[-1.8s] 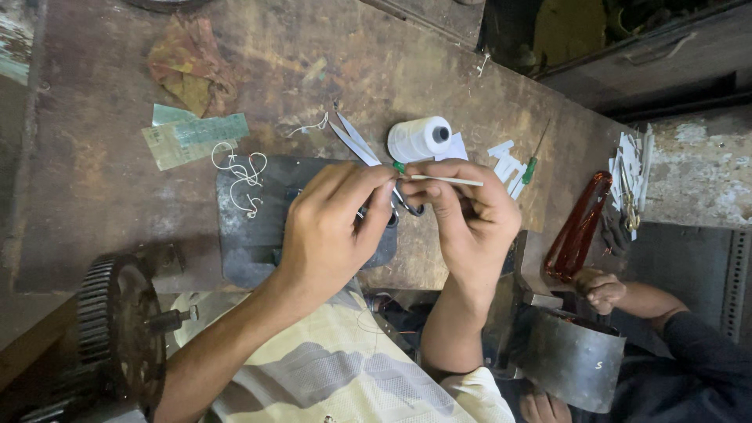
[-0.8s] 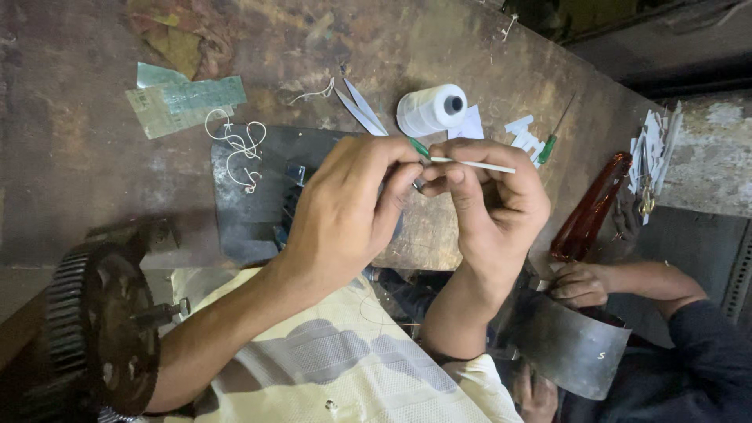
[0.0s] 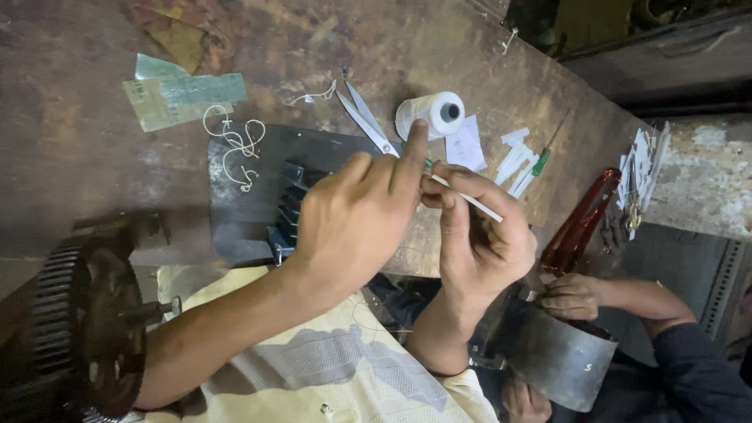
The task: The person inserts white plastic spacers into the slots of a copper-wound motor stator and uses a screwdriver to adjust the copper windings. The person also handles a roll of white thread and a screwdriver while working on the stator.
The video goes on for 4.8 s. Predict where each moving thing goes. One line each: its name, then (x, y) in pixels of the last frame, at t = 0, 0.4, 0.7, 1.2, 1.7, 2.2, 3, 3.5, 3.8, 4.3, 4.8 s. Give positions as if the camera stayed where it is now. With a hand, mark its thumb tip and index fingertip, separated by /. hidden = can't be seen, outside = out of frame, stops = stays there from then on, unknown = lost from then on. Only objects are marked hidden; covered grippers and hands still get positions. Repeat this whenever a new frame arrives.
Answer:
thin white insulating sleeve: (468, 199) (458, 190) (462, 186) (427, 197) (428, 188) (424, 203) (411, 209) (408, 203) (342, 222) hidden hidden
left hand: (403, 185)/(417, 122) (425, 200)/(431, 118) (395, 209)/(387, 194) (384, 209)/(382, 194) (387, 211)/(371, 194) (382, 211)/(374, 200) (366, 214)/(375, 198) (371, 215)/(371, 200) (339, 234)/(350, 204) (321, 216)/(323, 207) (356, 154)/(325, 115)
right hand: (448, 189)/(458, 176) (434, 191)/(442, 174) (442, 195)/(448, 180) (415, 204)/(417, 189) (416, 195)/(415, 185) (392, 207)/(408, 195) (391, 213)/(396, 197) (456, 211)/(445, 191) (426, 208)/(428, 187) (448, 200)/(445, 173) (387, 264)/(374, 245)

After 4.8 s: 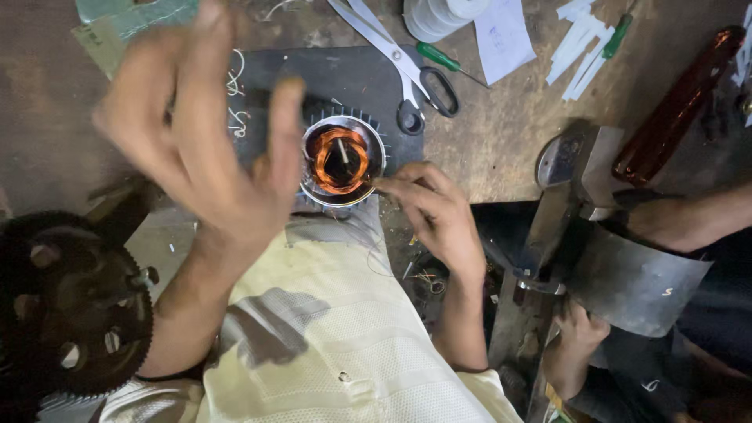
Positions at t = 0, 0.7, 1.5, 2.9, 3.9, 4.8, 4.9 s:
left hand: (303, 61)/outside (376, 195)/(371, 164) (359, 282)/(361, 219) (382, 73)/(391, 63) (351, 154)/(355, 141) (384, 52)/(397, 15) (328, 63)/(333, 8)
right hand: (397, 202)/(378, 181) (410, 189)/(397, 183) (723, 80)/(735, 66) (358, 140)/(334, 126) (363, 119)/(358, 107) (360, 162)/(340, 144) (398, 155)/(391, 108)

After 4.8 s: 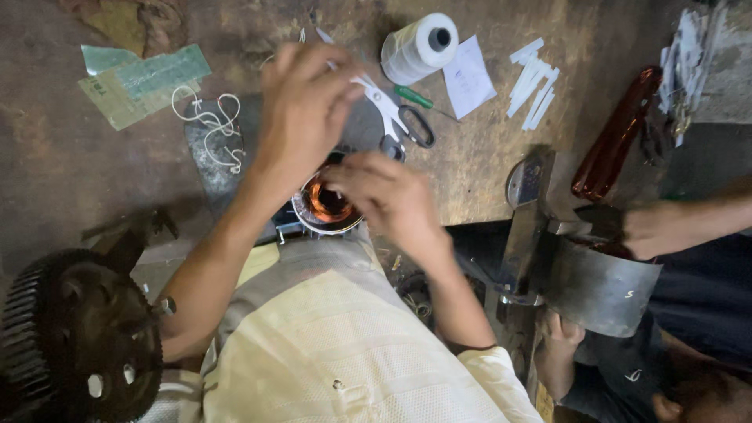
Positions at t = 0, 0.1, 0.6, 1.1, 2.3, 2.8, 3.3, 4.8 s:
left hand: (356, 94)/(365, 65) (308, 106)/(310, 63) (314, 188)/(322, 167) (311, 109)/(299, 76) unknown
right hand: (342, 188)/(323, 174) (375, 180)/(366, 140) (356, 163)/(356, 156) (368, 161)/(367, 132) (410, 145)/(403, 136) (336, 190)/(339, 173) (474, 75)/(465, 70) (420, 278)/(426, 274)

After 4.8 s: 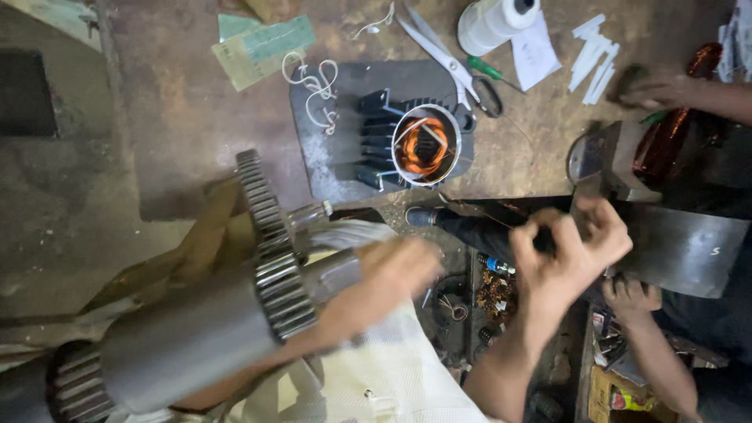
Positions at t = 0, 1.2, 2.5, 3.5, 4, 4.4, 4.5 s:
left hand: (424, 282)/(439, 261) (520, 245)/(531, 228) (439, 193)/(419, 156) (491, 79)/(489, 74) (570, 121)/(579, 106) (426, 168)/(398, 139) (391, 159)/(361, 120)
right hand: (523, 227)/(532, 221) (564, 257)/(566, 244) (491, 233)/(479, 223) (541, 158)/(526, 133) (473, 116)/(467, 96) (473, 102)/(470, 88) (472, 95)/(464, 88)

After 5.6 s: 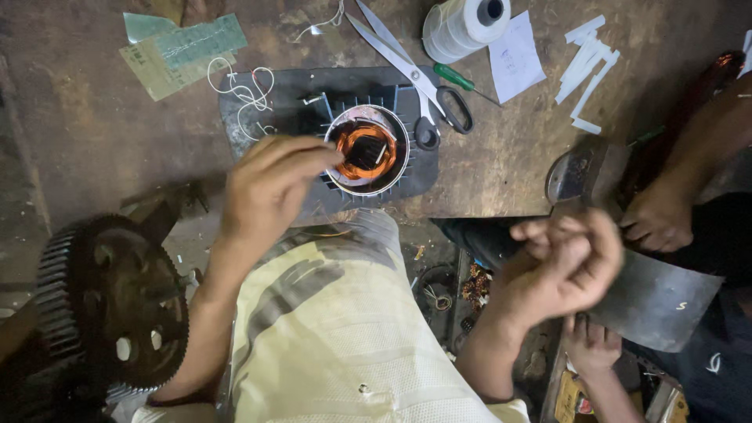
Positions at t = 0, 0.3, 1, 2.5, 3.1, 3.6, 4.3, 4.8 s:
left hand: (311, 168)/(332, 154) (292, 226)/(310, 202) (298, 227)/(298, 198) (211, 239)/(186, 214) outside outside outside outside
right hand: (578, 255)/(594, 235) (457, 227)/(457, 205) (381, 131)/(370, 115) (361, 262)/(342, 267) (51, 254)/(143, 251) unknown

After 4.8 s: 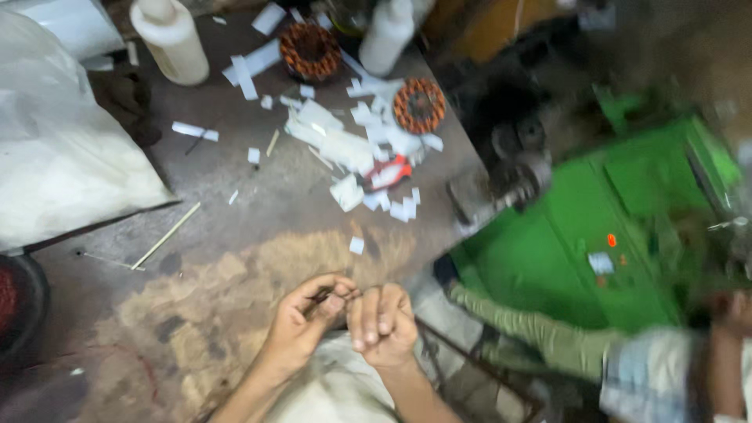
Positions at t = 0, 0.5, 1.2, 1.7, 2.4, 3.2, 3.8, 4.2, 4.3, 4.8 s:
white plastic bottle: (172, 42) (434, 176) outside outside outside outside outside outside outside outside
small white bottle cap: (156, 7) (441, 164) outside outside outside outside outside outside outside outside
left hand: (345, 293)/(355, 281) (359, 420)/(374, 397) outside outside outside outside outside outside outside outside
right hand: (384, 300)/(390, 322) (418, 181)/(463, 147) outside outside outside outside outside outside outside outside

